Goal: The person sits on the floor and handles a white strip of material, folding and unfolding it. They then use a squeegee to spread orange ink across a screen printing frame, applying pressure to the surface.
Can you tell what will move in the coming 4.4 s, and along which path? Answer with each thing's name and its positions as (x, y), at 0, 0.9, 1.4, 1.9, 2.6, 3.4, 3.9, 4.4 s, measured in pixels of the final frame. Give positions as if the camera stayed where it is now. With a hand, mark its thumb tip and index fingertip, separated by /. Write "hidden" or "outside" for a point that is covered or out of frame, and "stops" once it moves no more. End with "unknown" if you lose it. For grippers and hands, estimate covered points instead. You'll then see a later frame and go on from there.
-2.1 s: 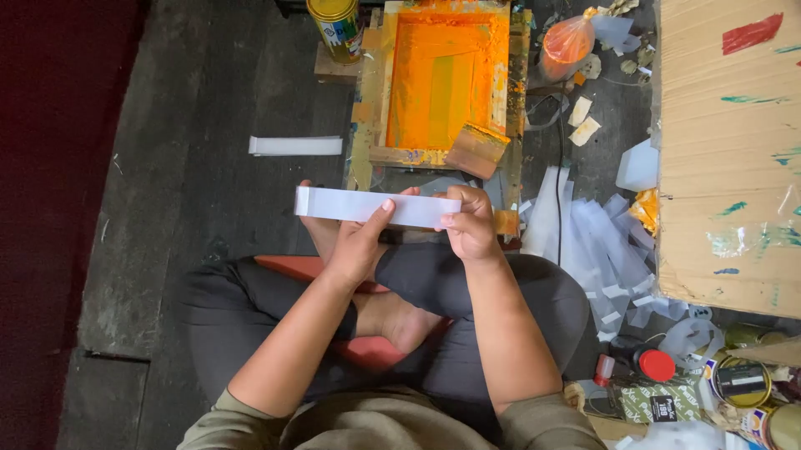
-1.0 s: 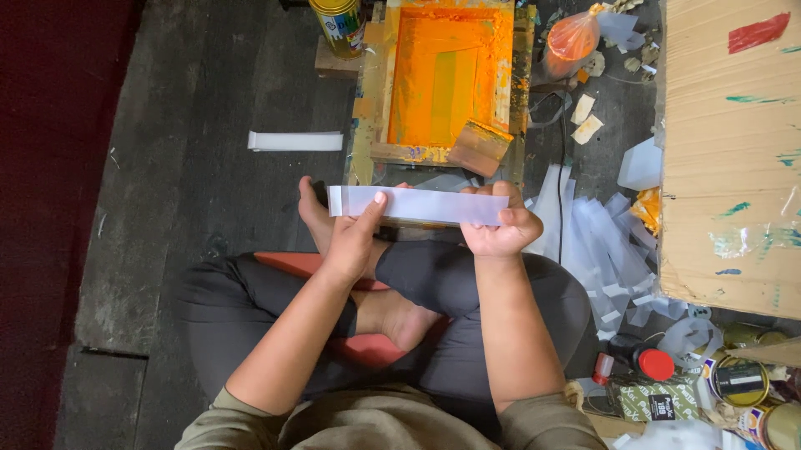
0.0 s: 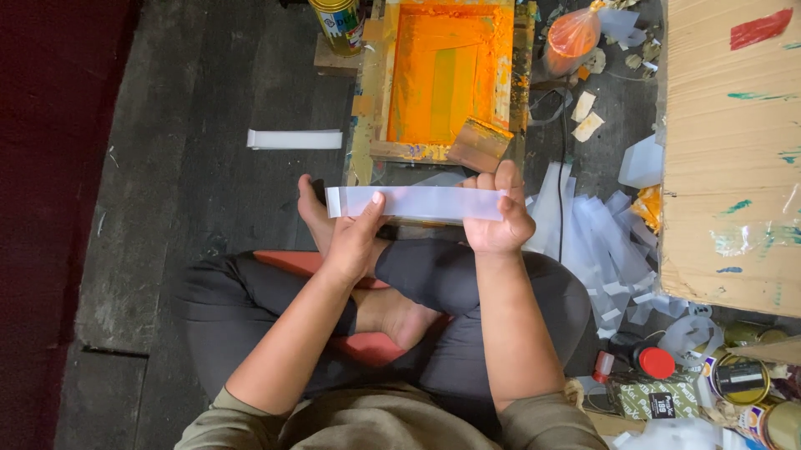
translucent white plastic strip: (417, 202) (417, 202) (422, 198) (373, 210) (305, 217) (299, 151) (309, 143) (321, 141)
left hand: (381, 195)/(384, 189) (374, 200)/(370, 196) (345, 206)/(361, 207) (303, 235)/(309, 230) (231, 260)/(232, 249) (234, 180)/(229, 170) (258, 163)/(256, 158) (267, 155)/(269, 155)
right hand: (501, 202)/(510, 199) (484, 200)/(516, 195) (491, 196)/(521, 189) (430, 199)/(448, 189) (361, 246)/(348, 243) (343, 166)/(330, 162) (334, 147)/(329, 144) (335, 153)/(341, 140)

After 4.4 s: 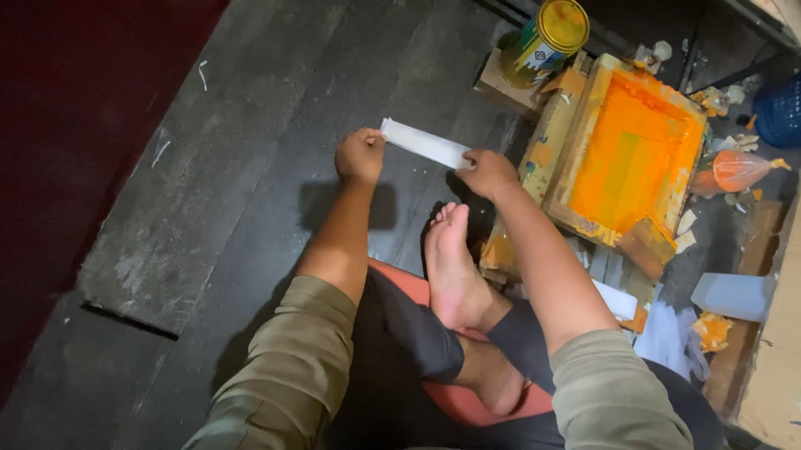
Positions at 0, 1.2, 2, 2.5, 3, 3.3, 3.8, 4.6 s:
left hand: (380, 140)/(379, 139) (433, 188)/(435, 183) (480, 270)/(484, 245) (477, 272)/(479, 241) (490, 283)/(496, 257) (543, 310)/(546, 282) (549, 298)/(565, 269) (539, 301)/(577, 259)
right hand: (462, 172)/(465, 160) (572, 288)/(574, 272) (610, 313)/(639, 288) (598, 304)/(625, 280) (590, 301)/(616, 276) (598, 308)/(625, 278) (595, 330)/(628, 290) (572, 307)/(584, 271)

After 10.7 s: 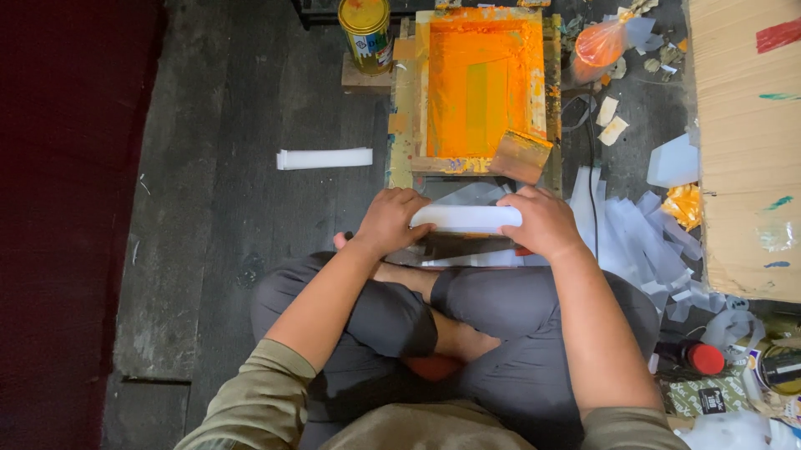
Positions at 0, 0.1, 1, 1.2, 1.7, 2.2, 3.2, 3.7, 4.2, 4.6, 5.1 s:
translucent white plastic strip: (466, 217) (465, 218) (465, 216) (466, 215) (468, 210) (467, 203) (465, 188) (491, 217) (494, 216) (483, 210) (460, 191)
left hand: (431, 229)/(429, 203) (430, 228)/(430, 202) (435, 226)/(433, 200) (437, 225)/(435, 198) (432, 222)/(434, 191) (423, 198)/(413, 169) (405, 189)/(398, 178) (429, 215)/(423, 204) (435, 221)/(429, 207) (428, 210)/(422, 196) (408, 188)/(399, 177)
right hand: (503, 230)/(502, 205) (502, 229)/(501, 206) (502, 231)/(499, 203) (503, 231)/(499, 204) (503, 220)/(499, 194) (499, 216)/(497, 185) (489, 195)/(485, 182) (442, 213)/(435, 198) (441, 210)/(434, 199) (450, 204)/(444, 195) (474, 191)/(471, 185)

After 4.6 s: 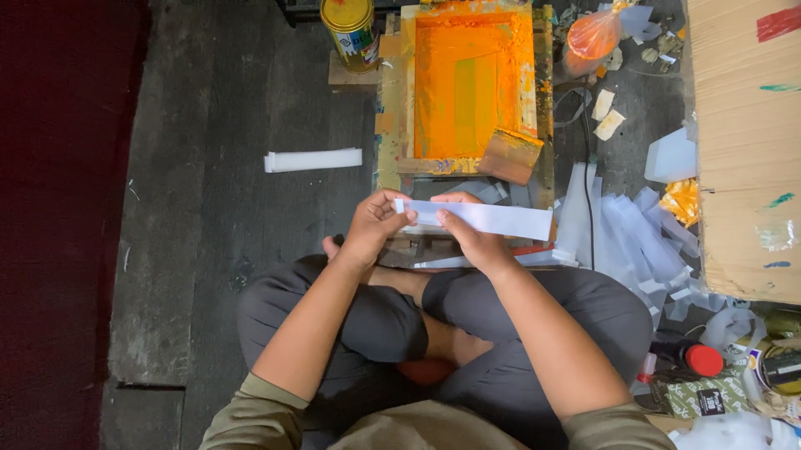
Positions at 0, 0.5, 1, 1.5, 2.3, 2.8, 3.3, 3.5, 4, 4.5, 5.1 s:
translucent white plastic strip: (473, 217) (449, 198) (424, 189) (415, 186) (408, 187) (373, 221) (383, 232) (385, 232) (381, 231) (381, 230) (401, 217)
left hand: (417, 217)/(411, 202) (395, 195)/(385, 184) (369, 185)/(359, 175) (361, 182)/(351, 174) (357, 188)/(378, 166) (419, 225)/(424, 196) (430, 235)/(430, 218) (429, 235)/(432, 222) (417, 226)/(426, 219) (419, 226)/(425, 221) (419, 218)/(413, 221)
right hand: (438, 214)/(432, 203) (462, 199)/(459, 192) (471, 189)/(468, 184) (477, 190)/(472, 181) (473, 191)/(468, 181) (436, 217)/(432, 204) (429, 231)/(424, 218) (427, 231)/(422, 218) (431, 224)/(425, 212) (442, 215)/(437, 204) (466, 197)/(463, 187)

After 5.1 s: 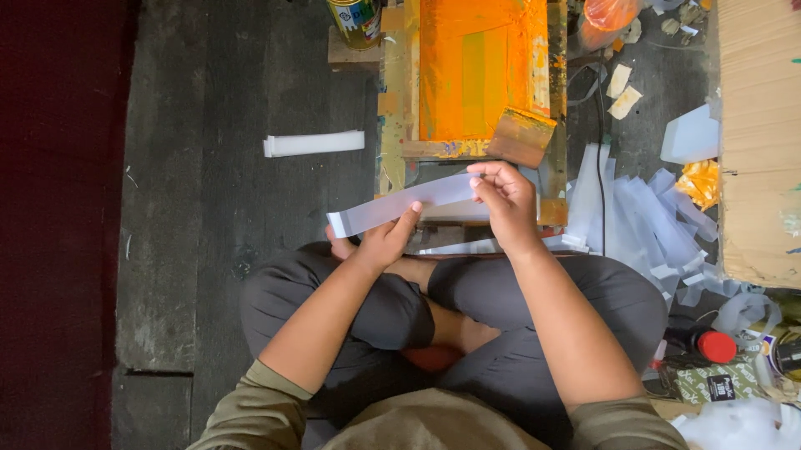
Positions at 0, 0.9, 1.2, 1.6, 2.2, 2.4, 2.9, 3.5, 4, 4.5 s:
translucent white plastic strip: (403, 204) (404, 202) (406, 197) (415, 174) (423, 162) (429, 160) (431, 170) (439, 168) (442, 168) (471, 182)
left hand: (423, 205)/(416, 206) (421, 202)/(418, 203) (420, 201)/(419, 201) (377, 182)/(385, 188) (363, 166)/(363, 159) (361, 166)/(360, 159) (364, 169)/(365, 164) (371, 168)/(368, 156) (374, 169)/(368, 162) (397, 182)/(393, 167)
right hand: (472, 182)/(469, 171) (471, 179)/(469, 179) (475, 177)/(474, 179) (488, 172)/(486, 170) (496, 167)/(494, 162) (499, 168)/(496, 159) (506, 182)/(498, 164) (493, 169)/(506, 159) (488, 174)/(491, 148) (473, 187)/(467, 160)

